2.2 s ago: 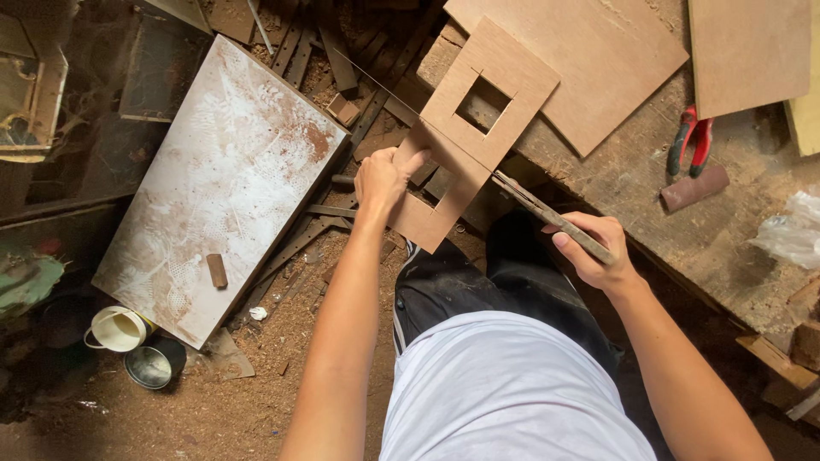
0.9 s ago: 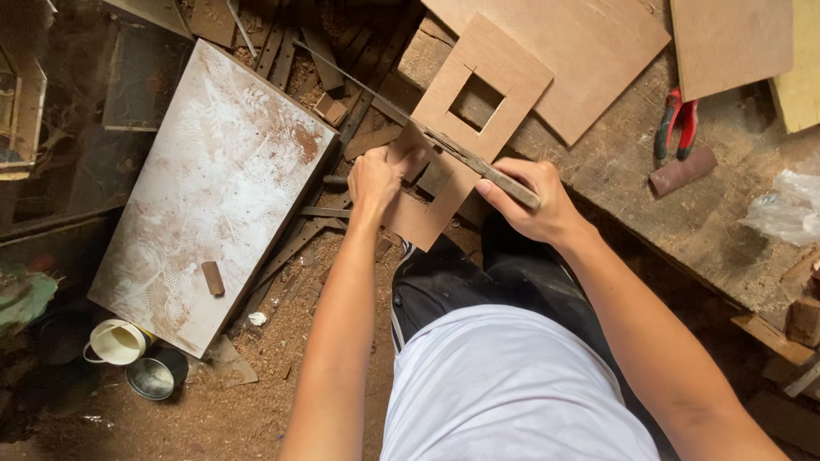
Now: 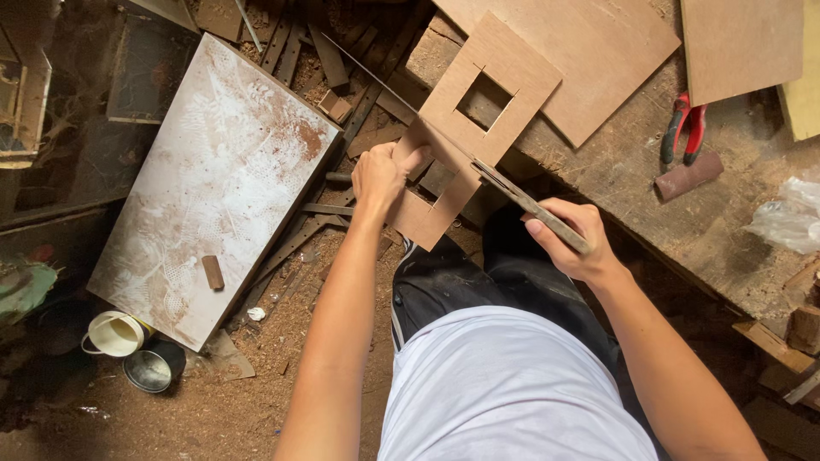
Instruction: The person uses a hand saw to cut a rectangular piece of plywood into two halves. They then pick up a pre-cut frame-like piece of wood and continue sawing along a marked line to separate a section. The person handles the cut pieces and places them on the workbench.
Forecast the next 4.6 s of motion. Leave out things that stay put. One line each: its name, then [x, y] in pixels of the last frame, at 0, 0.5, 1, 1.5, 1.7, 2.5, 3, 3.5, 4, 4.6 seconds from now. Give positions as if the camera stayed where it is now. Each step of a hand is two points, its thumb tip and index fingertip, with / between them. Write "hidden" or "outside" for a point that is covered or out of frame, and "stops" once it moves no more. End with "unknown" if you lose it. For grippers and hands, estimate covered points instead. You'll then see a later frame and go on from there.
hand saw with wooden handle: [477, 165] [466, 157] [460, 155] [486, 143] [483, 166] [456, 150] [480, 160] [469, 159] [448, 140] [493, 169]
left hand: [431, 149]/[395, 174] [424, 139]/[396, 165] [427, 149]/[394, 174] [431, 153]/[402, 172] [430, 150]/[394, 179] [423, 149]/[392, 175] [421, 140]/[388, 165] [421, 141]/[392, 167] [426, 146]/[400, 172] [437, 156]/[413, 167]
right hand: [529, 223]/[527, 221] [519, 220]/[525, 221] [505, 212]/[516, 222] [550, 212]/[541, 215] [544, 226]/[534, 223] [505, 206]/[511, 214] [540, 219]/[532, 214] [524, 216]/[524, 214] [493, 193]/[503, 203] [544, 231]/[538, 221]

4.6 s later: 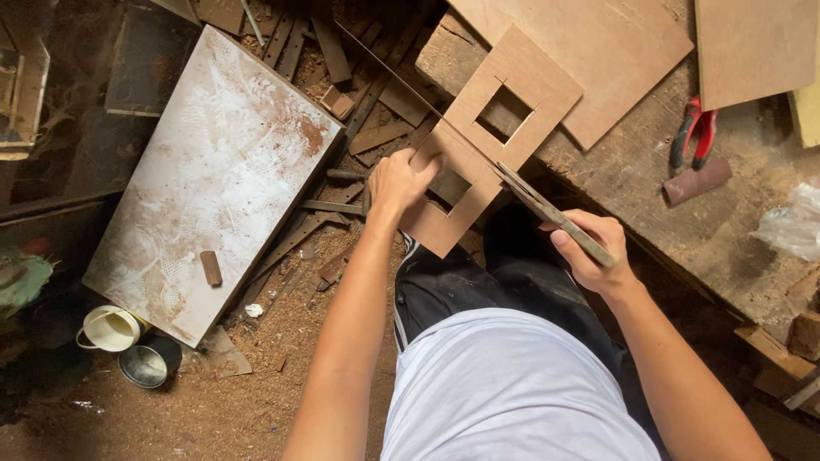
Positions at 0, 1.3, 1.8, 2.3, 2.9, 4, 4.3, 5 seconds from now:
hand saw with wooden handle: [500, 170] [483, 189] [491, 181] [520, 163] [516, 163] [479, 155] [502, 170] [482, 154]
plywood panel with two square holes: [477, 145] [446, 155] [454, 153] [480, 138] [477, 138] [473, 139] [473, 138] [460, 133]
left hand: [441, 156]/[416, 167] [405, 151]/[389, 182] [414, 149]/[404, 177] [439, 134]/[427, 159] [437, 134]/[424, 162] [435, 136]/[412, 165] [428, 126]/[410, 159] [425, 129]/[411, 161]
right hand: [551, 233]/[545, 223] [534, 244]/[527, 237] [547, 237]/[538, 231] [584, 223]/[570, 218] [579, 222]/[567, 216] [535, 208]/[538, 212] [549, 225]/[546, 225] [523, 202]/[540, 217]

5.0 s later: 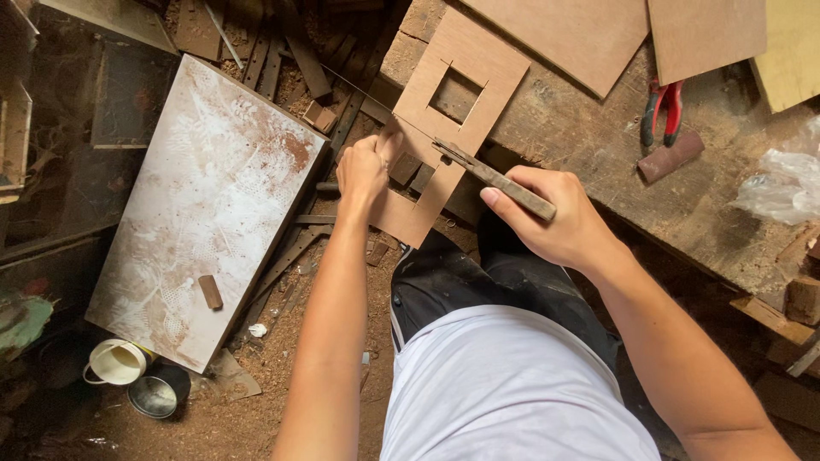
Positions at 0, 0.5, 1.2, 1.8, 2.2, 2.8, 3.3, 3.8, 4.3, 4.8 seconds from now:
hand saw with wooden handle: [443, 147] [448, 138] [400, 128] [388, 121] [441, 156] [418, 149] [417, 141] [406, 147] [433, 115] [532, 110]
plywood panel with two square holes: [436, 131] [436, 132] [441, 135] [443, 134] [417, 129] [418, 135] [415, 136] [419, 133] [419, 134] [408, 81]
left hand: [399, 130]/[390, 162] [403, 136]/[392, 164] [404, 145]/[390, 171] [381, 161]/[388, 168] [376, 125]/[366, 161] [381, 132]/[368, 168] [374, 132]/[373, 158] [380, 135]/[371, 165] [378, 148]/[380, 162] [383, 148]/[383, 124]
right hand: [487, 191]/[507, 205] [509, 197]/[517, 208] [459, 172]/[463, 180] [445, 165]/[451, 172] [501, 206]/[496, 204] [464, 199]/[477, 207] [478, 196]/[474, 196] [456, 195]/[465, 202] [494, 185]/[486, 177] [575, 195]/[556, 183]

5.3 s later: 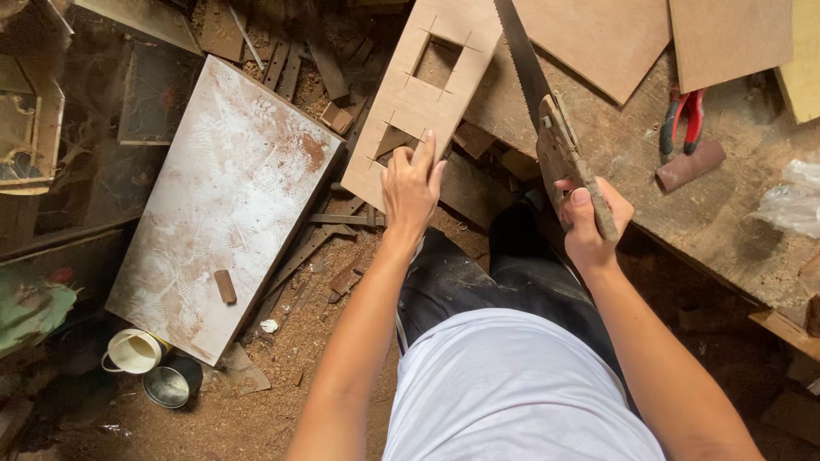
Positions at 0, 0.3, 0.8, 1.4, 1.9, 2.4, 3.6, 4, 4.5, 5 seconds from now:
hand saw with wooden handle: [548, 115] [566, 104] [535, 125] [550, 127] [711, 166] [790, 193] [684, 212] [618, 330] [623, 319] [576, 313]
plywood panel with two square holes: [419, 102] [425, 89] [426, 141] [469, 150] [540, 165] [635, 180] [626, 145] [574, 189] [614, 230] [576, 214]
left hand: [443, 163]/[429, 132] [397, 151]/[401, 134] [372, 150]/[389, 158] [431, 155]/[439, 172] [494, 171]/[505, 192] [585, 170]/[581, 198] [587, 133]/[573, 155] [539, 187]/[527, 202] [578, 232]/[558, 242] [571, 191]/[551, 184]
right hand: [578, 192]/[561, 189] [605, 198]/[580, 184] [581, 203]/[561, 194] [581, 208]/[566, 197] [640, 225]/[652, 222] [689, 226]/[720, 231] [608, 223]/[602, 232] [558, 300]/[564, 303] [598, 317]/[589, 314] [538, 305]/[536, 305]

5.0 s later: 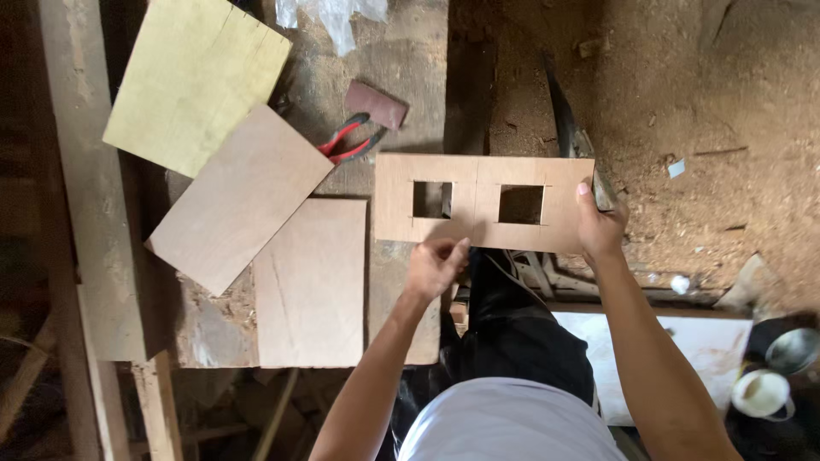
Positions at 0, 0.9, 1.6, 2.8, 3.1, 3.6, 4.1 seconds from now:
hand saw with wooden handle: [573, 138] [575, 238] [547, 222] [555, 199] [561, 198] [560, 210] [476, 227]
plywood panel with two square holes: [478, 202] [472, 258] [447, 247] [455, 229] stops
left hand: [467, 239]/[465, 244] [436, 264]/[423, 239] [425, 239]/[411, 203] [443, 234]/[436, 190] [440, 233]/[434, 191] [438, 232]/[434, 192] [443, 235]/[440, 199]
right hand: [582, 187]/[581, 183] [564, 258]/[560, 256] [537, 240]/[539, 237] [547, 223]/[551, 225] [548, 232]/[554, 229] [541, 272]/[547, 251] [465, 303]/[461, 304]

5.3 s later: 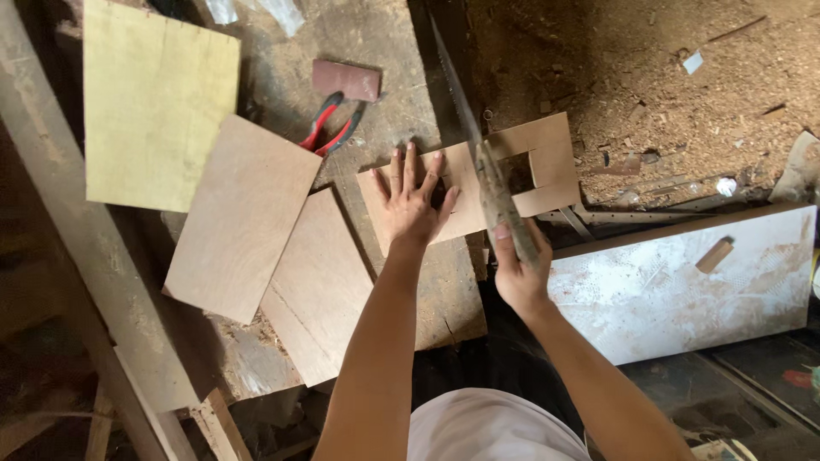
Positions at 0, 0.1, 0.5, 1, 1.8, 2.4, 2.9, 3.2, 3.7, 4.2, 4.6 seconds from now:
hand saw with wooden handle: [480, 151] [482, 147] [478, 150] [484, 137] [475, 143] [477, 149] [475, 136] [483, 166] [482, 175] [476, 166] [480, 137]
plywood panel with two square holes: [464, 183] [465, 183] [463, 168] [466, 163] [463, 165] [465, 164] stops
left hand: [458, 190]/[443, 153] [457, 190]/[442, 152] [455, 174]/[437, 135] stops
right hand: [499, 232]/[493, 232] [500, 229]/[497, 230] [497, 227]/[493, 229] [503, 216]/[499, 222] [486, 218]/[483, 225] [493, 222]/[490, 224] [493, 205]/[486, 208] [505, 247]/[500, 249] [499, 256]/[494, 259] [492, 245]/[490, 246] [502, 215]/[497, 220]

